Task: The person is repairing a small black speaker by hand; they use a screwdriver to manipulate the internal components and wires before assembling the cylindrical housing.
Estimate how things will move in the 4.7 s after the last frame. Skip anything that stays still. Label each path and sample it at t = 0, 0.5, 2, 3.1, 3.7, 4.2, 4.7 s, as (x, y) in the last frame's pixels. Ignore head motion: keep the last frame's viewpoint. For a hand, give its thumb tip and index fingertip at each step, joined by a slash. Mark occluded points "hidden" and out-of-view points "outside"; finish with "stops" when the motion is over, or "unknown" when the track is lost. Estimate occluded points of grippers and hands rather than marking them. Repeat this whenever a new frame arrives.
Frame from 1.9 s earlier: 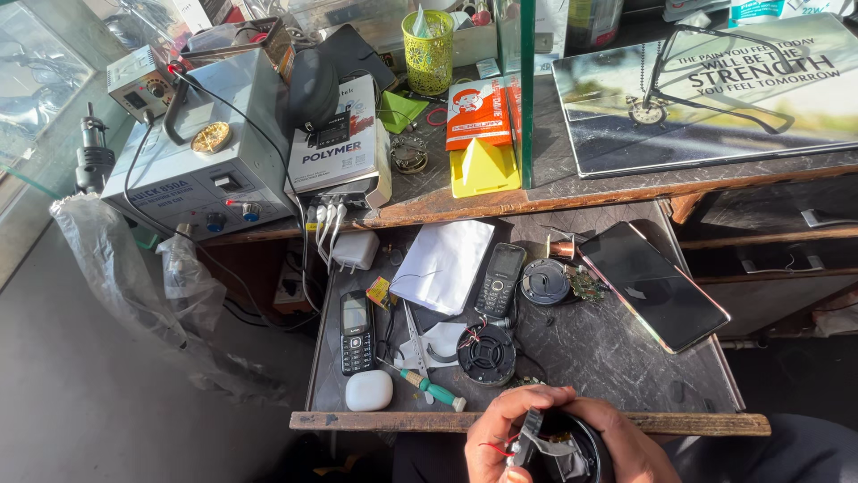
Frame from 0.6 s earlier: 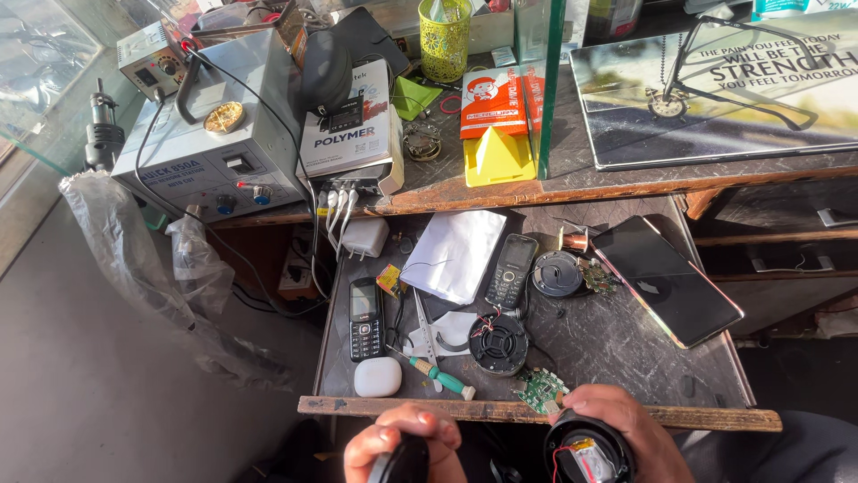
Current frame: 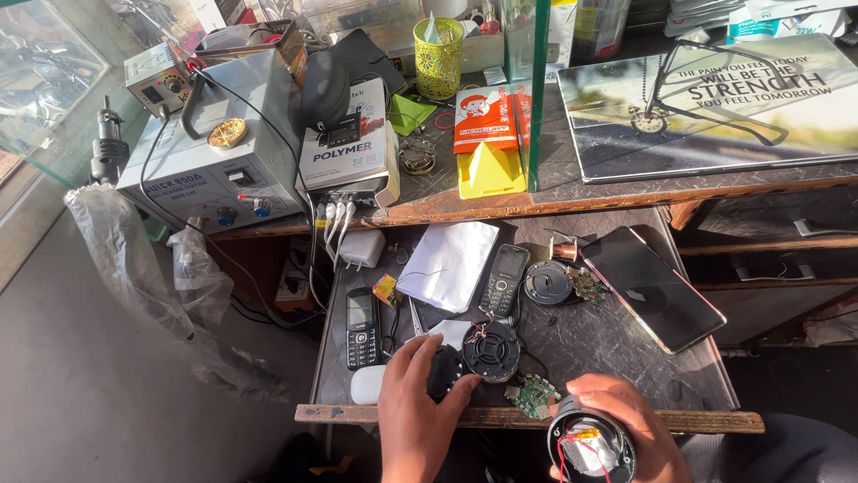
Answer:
black cylindrical speaker housing: (591, 444) (596, 428) (603, 408) (622, 438) (604, 431) (599, 433) (597, 426)
round black speaker cover with gray strip: (441, 372) (390, 358) (446, 366) stops
small silver battery with yellow tape and wires: (589, 451) (592, 432) (604, 416) (616, 463) (605, 442) (594, 455) (591, 454)
left hand: (471, 382)/(434, 336) (382, 356)/(384, 331) (579, 443)/(578, 429) (571, 466)/(572, 465) (598, 459)/(583, 415) (582, 441)/(569, 424) (574, 447)/(569, 426)
right hand: (572, 475)/(588, 392) (558, 455)/(588, 375) (572, 439)/(601, 365) (615, 453)/(624, 398) (578, 453)/(604, 380) (574, 459)/(597, 382) (579, 444)/(589, 381)

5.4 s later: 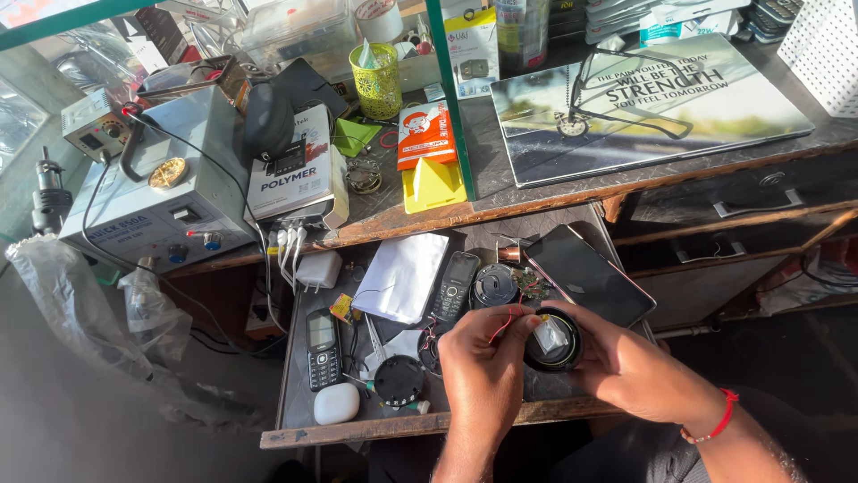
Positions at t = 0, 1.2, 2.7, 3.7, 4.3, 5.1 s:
black cylindrical speaker housing: (551, 339) (574, 367) (571, 361) (578, 363) (567, 372) (561, 370)
small silver battery with yellow tape and wires: (551, 335) (562, 383) (544, 377) (569, 375) (566, 377) (560, 371)
left hand: (529, 319)/(524, 310) (553, 368)/(547, 357) (579, 383)/(534, 356) (562, 393)/(553, 351) (555, 383)/(542, 363) (567, 393)/(545, 357)
right hand: (570, 383)/(539, 308) (568, 400)/(567, 327) (553, 393)/(575, 323) (556, 396)/(568, 323) (556, 415)/(549, 333) (558, 412)/(546, 329)

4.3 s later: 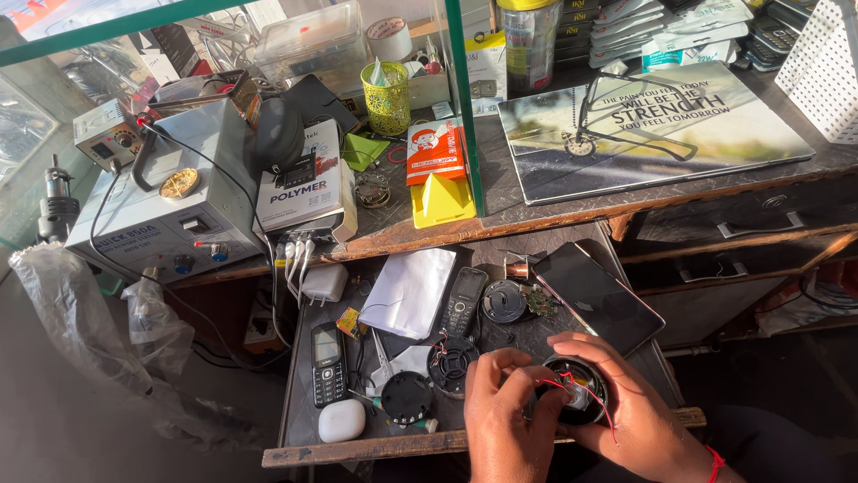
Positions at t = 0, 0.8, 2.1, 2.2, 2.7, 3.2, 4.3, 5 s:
black cylindrical speaker housing: (574, 389) (567, 387) (564, 376) (565, 376) (565, 376) (567, 378) (590, 371) (595, 368)
small silver battery with yellow tape and wires: (574, 394) (568, 389) (551, 378) (551, 378) (546, 378) (541, 381) (536, 385) (352, 372)
left hand: (564, 400)/(550, 379) (575, 411)/(553, 373) (558, 388)/(540, 358) (558, 387)/(544, 357) (547, 382)/(543, 356) (543, 381)/(539, 359) (533, 380)/(540, 368) (351, 364)/(346, 358)
right hand: (562, 433)/(556, 350) (564, 430)/(553, 346) (557, 407)/(567, 343) (554, 408)/(570, 342) (554, 410)/(568, 342) (552, 413)/(569, 343) (586, 381)/(587, 328) (594, 376)/(587, 334)

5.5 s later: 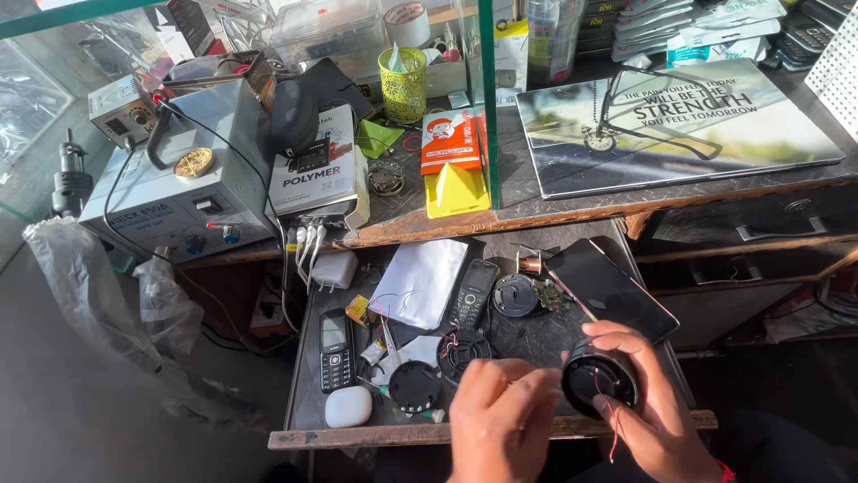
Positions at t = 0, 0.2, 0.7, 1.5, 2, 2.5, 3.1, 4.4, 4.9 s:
black cylindrical speaker housing: (599, 380) (599, 381) (596, 386) (607, 354) (610, 354) (599, 345) (604, 343) (612, 353) (616, 361)
round black speaker cover with gray strip: (414, 386) (414, 386) (414, 386) (411, 381) (394, 373) (576, 415) (576, 381) (575, 389) (566, 366)
left hand: (551, 394)/(547, 367) (584, 392)/(558, 347) (586, 395)/(567, 358) (393, 416)/(398, 380) (375, 401)/(377, 378) (562, 400)/(567, 372) (564, 383)/(564, 353) (551, 385)/(547, 367) (563, 391)/(543, 338)
right hand: (598, 397)/(598, 347) (594, 410)/(592, 351) (596, 398)/(586, 352) (610, 365)/(606, 322) (621, 361)/(611, 321) (615, 371)/(604, 313) (642, 363)/(610, 317) (626, 379)/(620, 337) (629, 373)/(616, 340)

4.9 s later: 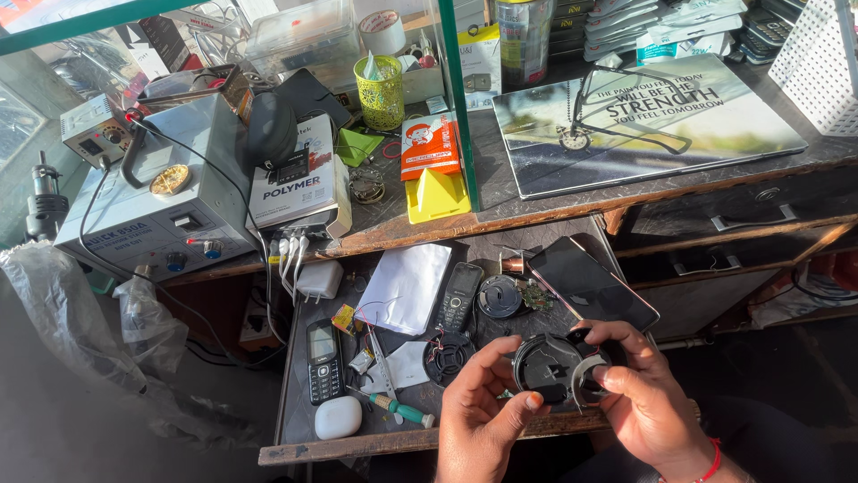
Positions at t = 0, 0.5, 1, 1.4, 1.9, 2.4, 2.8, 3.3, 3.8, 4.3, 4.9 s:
black cylindrical speaker housing: (594, 361) (590, 364) (579, 380) (563, 381) (573, 394) (558, 382) (553, 378) (568, 382) (574, 386) stops
round black speaker cover with gray strip: (547, 369) (534, 372) (521, 362) (554, 384) (572, 396) (552, 378) (545, 370) (565, 376) (572, 381) stops
left hand: (541, 394)/(520, 342) (555, 415)/(519, 330) (541, 400)/(506, 325) (586, 427)/(521, 350) (602, 425)/(539, 360) (581, 411)/(525, 346) (573, 406)/(518, 337) (594, 421)/(542, 344) (600, 432)/(554, 343) (603, 446)/(553, 352) (603, 438)/(546, 344)
right hand: (607, 372)/(593, 340) (612, 368)/(598, 354) (600, 363)/(577, 364) (556, 402)/(543, 377) (549, 386)/(541, 368) (556, 390)/(545, 360) (563, 395)/(548, 351) (618, 359)/(560, 333) (635, 350)/(564, 344) (625, 349)/(560, 350) (627, 346)/(560, 349)

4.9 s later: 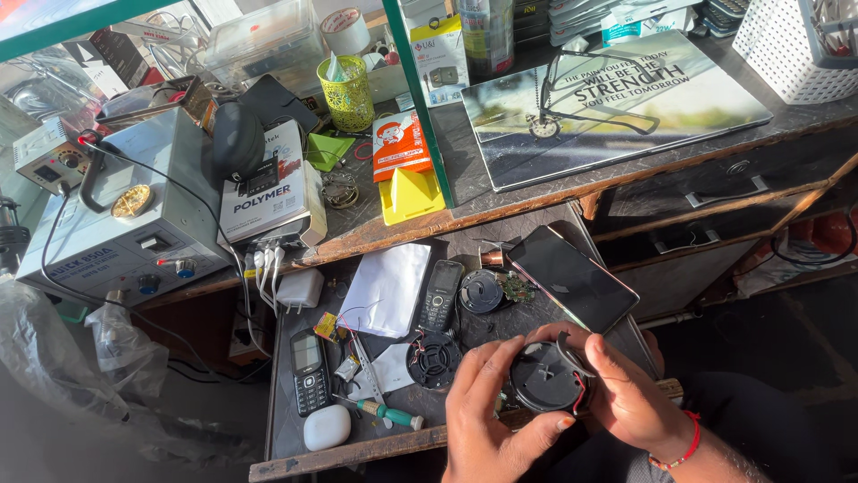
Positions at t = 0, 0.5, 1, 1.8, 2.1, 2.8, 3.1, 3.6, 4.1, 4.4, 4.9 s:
black cylindrical speaker housing: (552, 380) (550, 372) (546, 374) (547, 361) (553, 356) (570, 345) (552, 365) (556, 363) (557, 358) (552, 370) (558, 362)
round black speaker cover with gray strip: (546, 376) (487, 404) (488, 375) (525, 342) (531, 336) (551, 328) (529, 356) (515, 372) (494, 385) (487, 367) (498, 361)
left hand: (576, 428)/(518, 337) (514, 448)/(441, 356) (482, 394)/(467, 364) (497, 388)/(507, 337) (534, 370)/(526, 351) (548, 382)/(495, 321) (563, 390)/(500, 322) (541, 411)/(487, 332) (515, 433)/(486, 339) (477, 393)/(483, 329) (460, 366)/(511, 339)
right hand: (598, 332)/(534, 340) (578, 382)/(537, 340) (565, 360)/(544, 368) (572, 348)/(556, 326) (562, 338)/(540, 322) (585, 324)/(564, 319) (565, 357)/(542, 340) (570, 343)/(556, 358) (565, 357)/(564, 360) (566, 378)/(555, 356) (562, 362)/(559, 367)

